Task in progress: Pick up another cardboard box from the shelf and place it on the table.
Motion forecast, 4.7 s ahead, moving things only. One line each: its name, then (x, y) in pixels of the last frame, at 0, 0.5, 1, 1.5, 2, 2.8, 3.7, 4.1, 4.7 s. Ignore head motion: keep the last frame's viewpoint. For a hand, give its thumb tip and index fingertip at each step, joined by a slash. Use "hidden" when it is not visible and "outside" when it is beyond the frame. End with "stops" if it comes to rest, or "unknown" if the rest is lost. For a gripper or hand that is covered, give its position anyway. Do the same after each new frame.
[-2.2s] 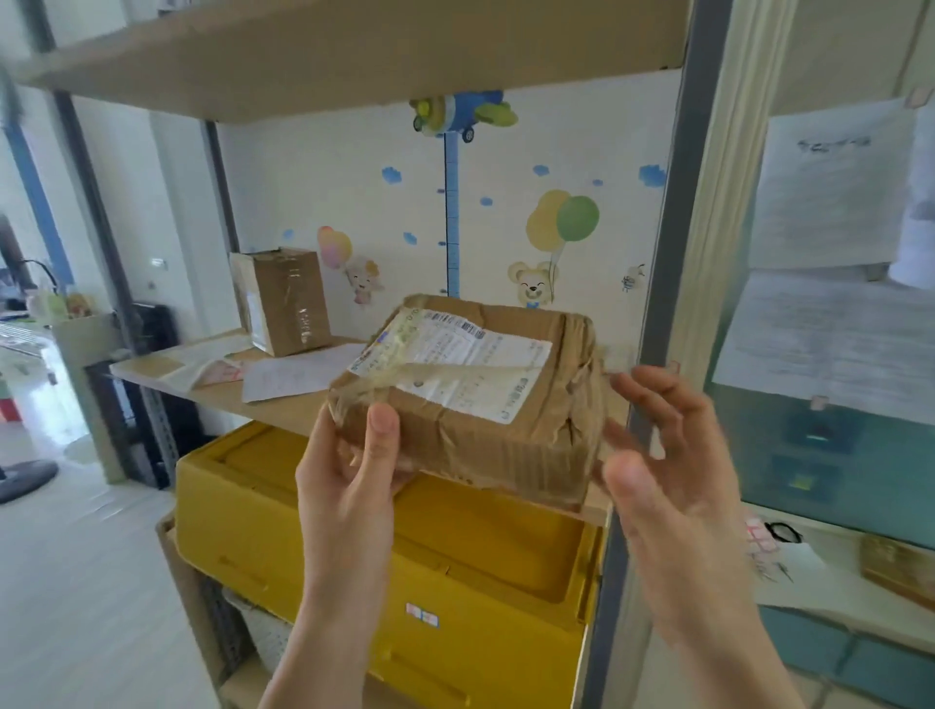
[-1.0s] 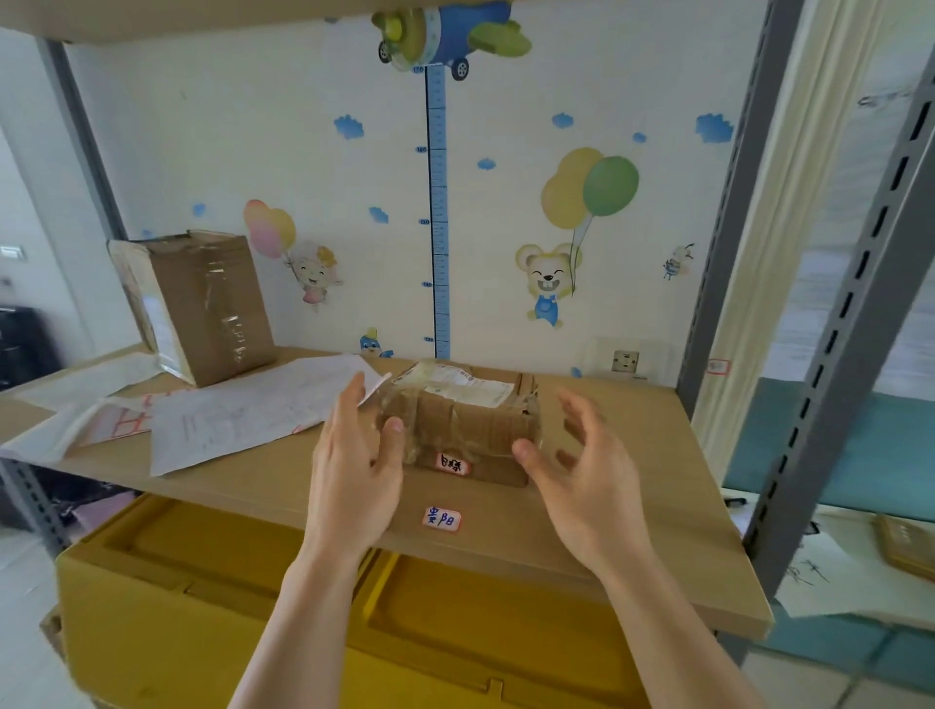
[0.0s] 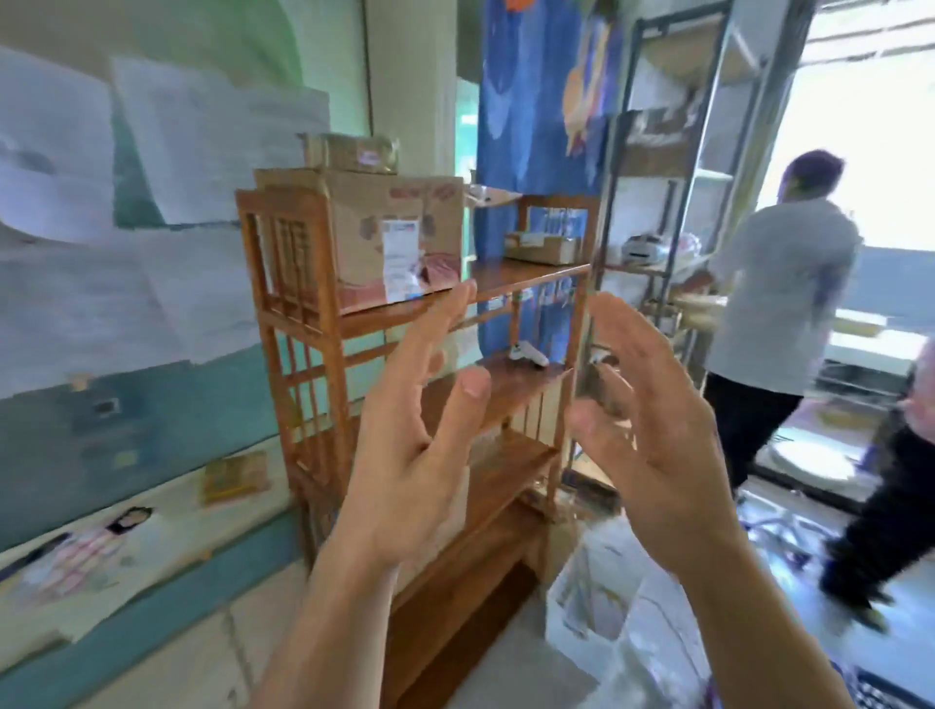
long cardboard box with red-printed tape: (541, 247) (541, 247) (541, 247) (571, 215) (567, 218) (531, 302) outside hidden hidden
left hand: (483, 356)/(470, 290) (517, 265)/(517, 234) (546, 235)/(540, 219) (565, 233)/(552, 223) (553, 238)/(549, 239) (509, 326)/(450, 290) unknown
right hand: (572, 405)/(592, 301) (554, 287)/(570, 242) (565, 258)/(577, 232) (559, 244)/(559, 229) (561, 248)/(570, 243) (583, 294)/(564, 269) (219, 509)/(127, 498) unknown

